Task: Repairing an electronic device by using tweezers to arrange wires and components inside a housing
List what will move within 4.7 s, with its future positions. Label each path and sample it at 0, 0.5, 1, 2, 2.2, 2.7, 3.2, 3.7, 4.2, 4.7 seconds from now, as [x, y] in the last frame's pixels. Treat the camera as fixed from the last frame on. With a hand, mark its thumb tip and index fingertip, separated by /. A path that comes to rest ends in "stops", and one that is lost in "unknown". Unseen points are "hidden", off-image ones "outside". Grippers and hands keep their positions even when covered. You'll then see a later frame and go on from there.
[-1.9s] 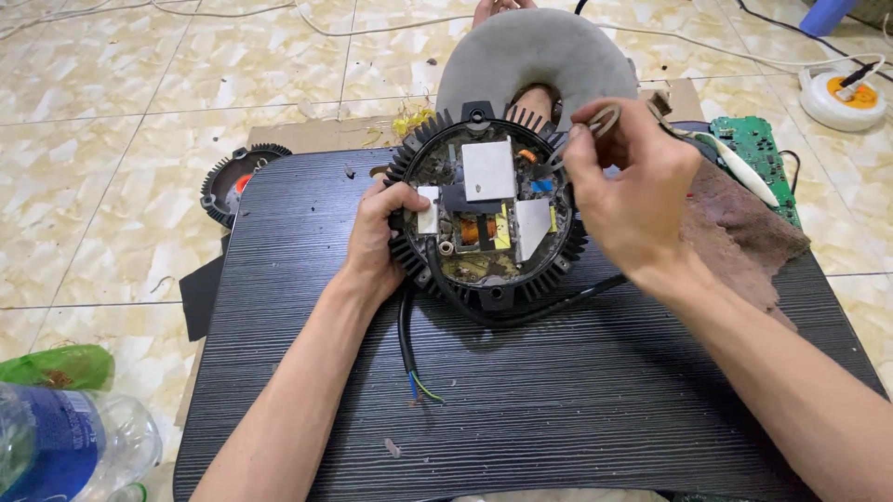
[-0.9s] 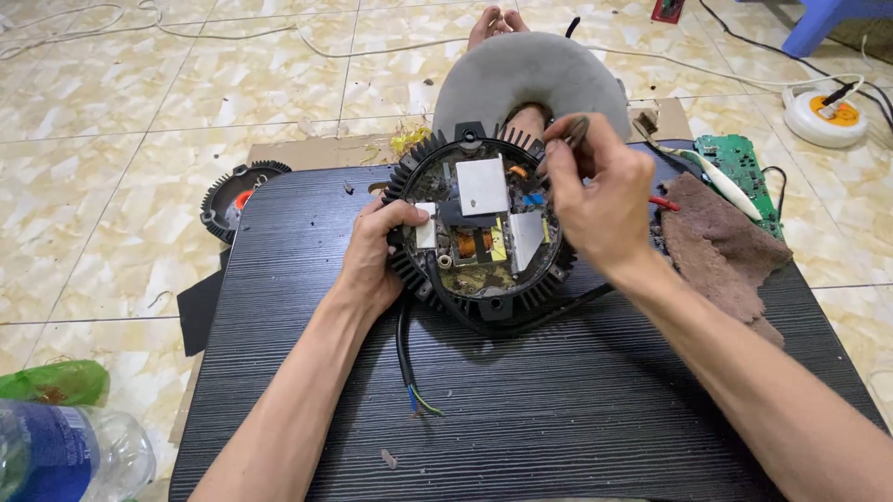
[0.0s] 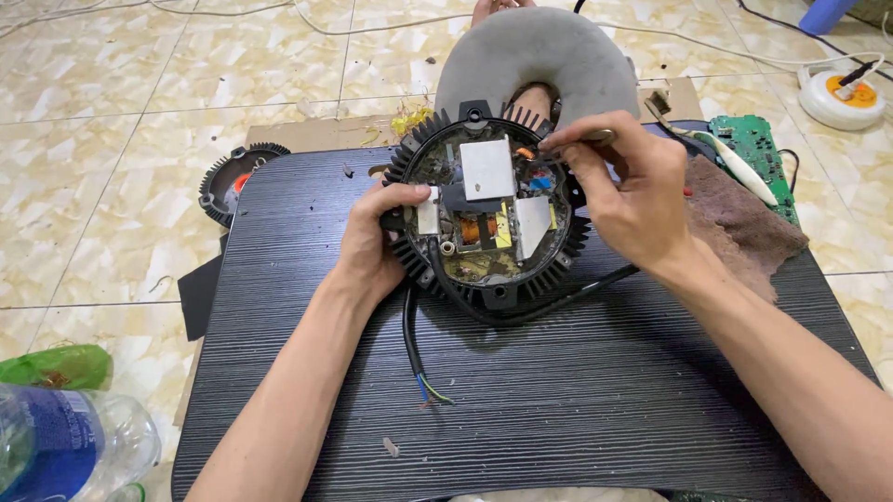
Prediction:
metal tweezers: [572, 144] [566, 159] [574, 163] [577, 152] [566, 168] [547, 172] [546, 169] [542, 172] [539, 167] [564, 124]
left hand: [419, 191]/[420, 188] [417, 205]/[418, 194] stops
right hand: [566, 150]/[560, 134] [563, 159]/[557, 144] [574, 156]/[560, 158] [571, 159]/[568, 138] [561, 163]/[550, 166] [555, 177]/[546, 181] [558, 171]/[545, 172] [553, 180]/[541, 181] [545, 174]/[529, 177] [558, 127]/[545, 123]

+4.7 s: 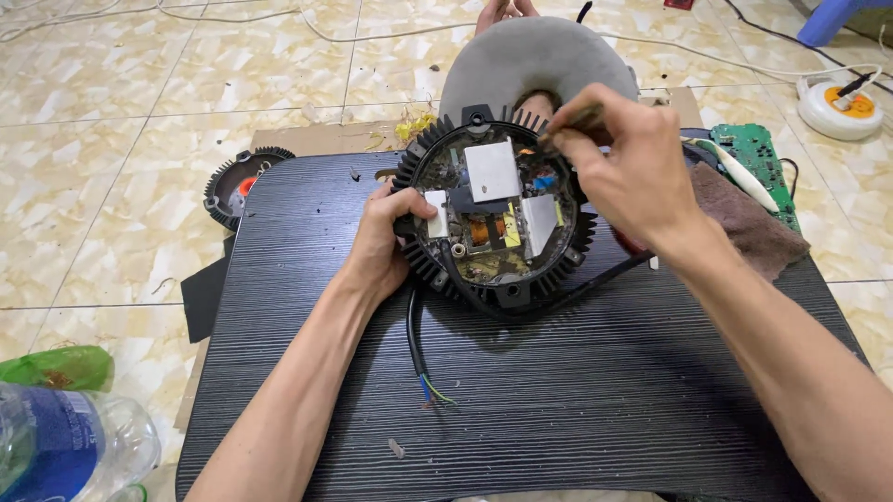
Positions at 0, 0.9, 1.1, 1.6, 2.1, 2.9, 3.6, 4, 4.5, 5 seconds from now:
metal tweezers: [567, 130] [565, 128] [573, 126] [577, 146] [570, 175] [608, 143] [566, 180] [567, 195] [586, 162] [567, 170]
right hand: [561, 133]/[548, 129] [556, 133]/[550, 127] [565, 134]/[561, 121] [572, 151]/[564, 140] [572, 186]/[557, 175] [610, 149]/[597, 136] [567, 194]/[562, 181] [571, 190]/[581, 202] [583, 152]/[590, 153] [553, 172]/[553, 167]

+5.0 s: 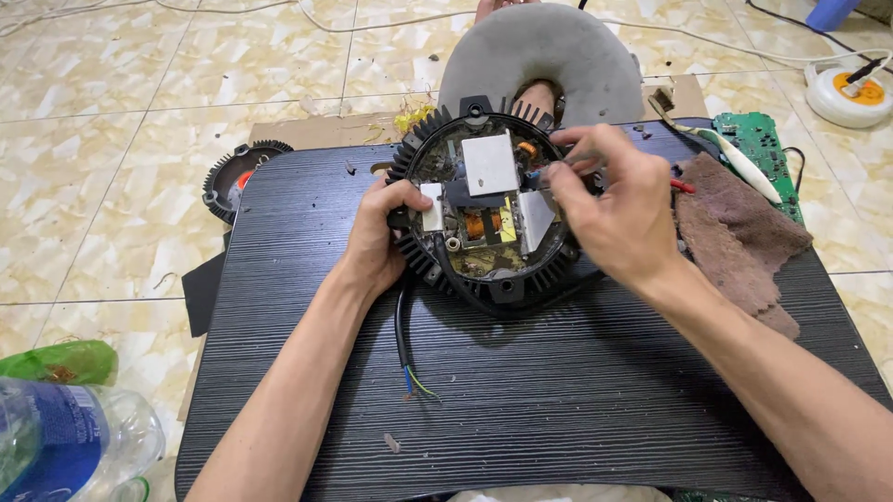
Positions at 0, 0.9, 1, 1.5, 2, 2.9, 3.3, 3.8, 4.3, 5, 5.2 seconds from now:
metal tweezers: [567, 165] [590, 156] [580, 165] [552, 174] [583, 164] [549, 182] [588, 156] [558, 177] [568, 172] [583, 165] [580, 161]
right hand: [553, 167]/[553, 161] [561, 158]/[576, 165] [558, 166]/[567, 173] [535, 176]/[545, 206] [561, 160]/[567, 163] [521, 188]/[529, 224] [563, 157]/[576, 170] [538, 166]/[545, 184] [523, 183]/[527, 207] [555, 159]/[561, 126] [553, 156]/[553, 144]

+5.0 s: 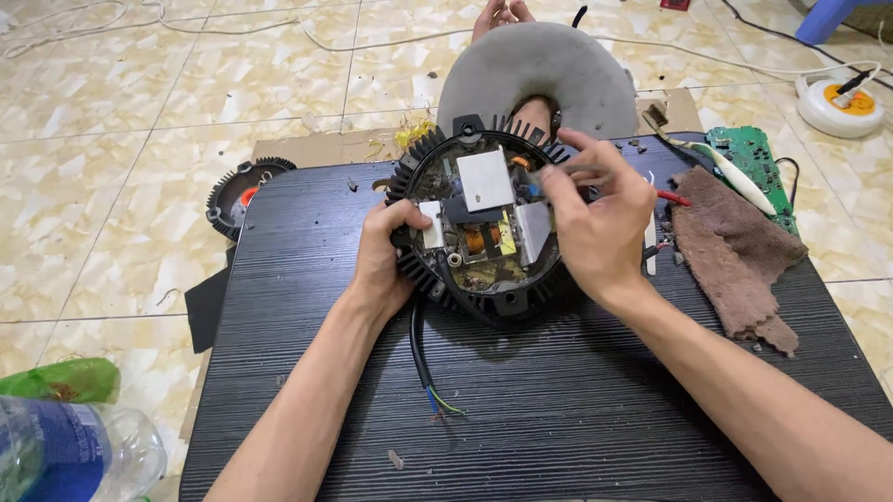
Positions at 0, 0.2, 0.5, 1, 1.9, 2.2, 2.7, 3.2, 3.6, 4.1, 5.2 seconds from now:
metal tweezers: [575, 179] [571, 175] [575, 178] [548, 198] [586, 175] [579, 172] [581, 168] [553, 182] [575, 156] [579, 152] [574, 165]
right hand: [547, 173]/[552, 142] [545, 171]/[545, 159] [549, 176]/[554, 178] [524, 187]/[535, 204] [560, 173]/[571, 187] [556, 168]/[571, 187] [556, 168]/[569, 185] [533, 175]/[532, 189] [534, 165]/[554, 175] [536, 167]/[567, 173] [554, 161]/[562, 183]

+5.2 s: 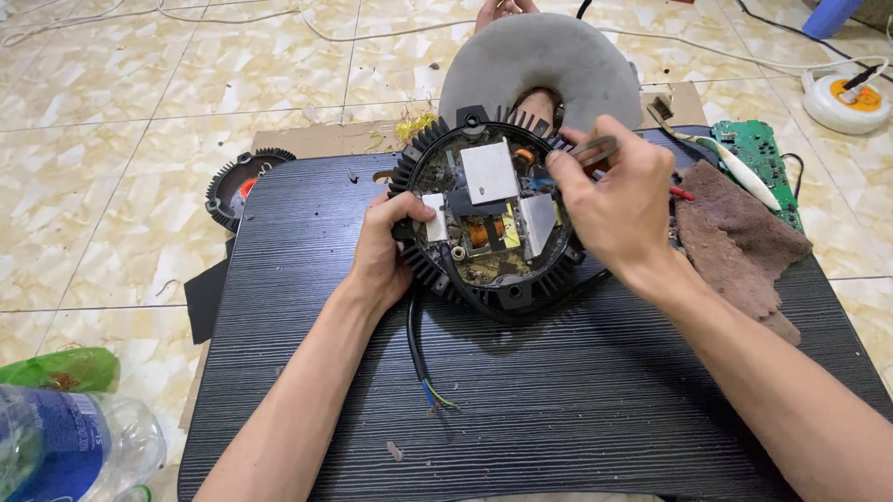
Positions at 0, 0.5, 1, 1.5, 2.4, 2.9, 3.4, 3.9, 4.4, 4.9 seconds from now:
metal tweezers: [582, 155] [554, 142] [581, 130] [578, 155] [584, 153] [571, 163] [588, 158] [555, 169] [583, 152] [585, 142]
right hand: [561, 150]/[569, 173] [532, 154]/[546, 164] [553, 145]/[563, 153] [545, 160]/[560, 170] [554, 155]/[577, 179] [547, 154]/[558, 173] [542, 164]/[560, 171] [537, 158]/[542, 174] [551, 170]/[562, 174] [542, 157]/[567, 167]

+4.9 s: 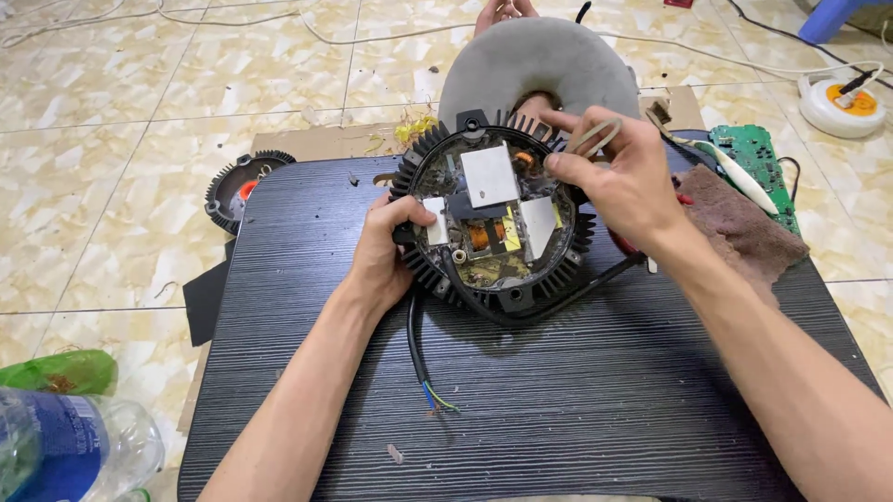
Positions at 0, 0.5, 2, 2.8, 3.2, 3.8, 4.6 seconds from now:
metal tweezers: [583, 145] [574, 148] [593, 164] [556, 202] [586, 174] [562, 195] [563, 191]
right hand: [540, 160]/[565, 170] [554, 148]/[553, 119] [547, 162]/[568, 177] [530, 189]/[545, 212] [543, 163]/[563, 188] [531, 183]/[550, 205] [532, 181]/[554, 201]

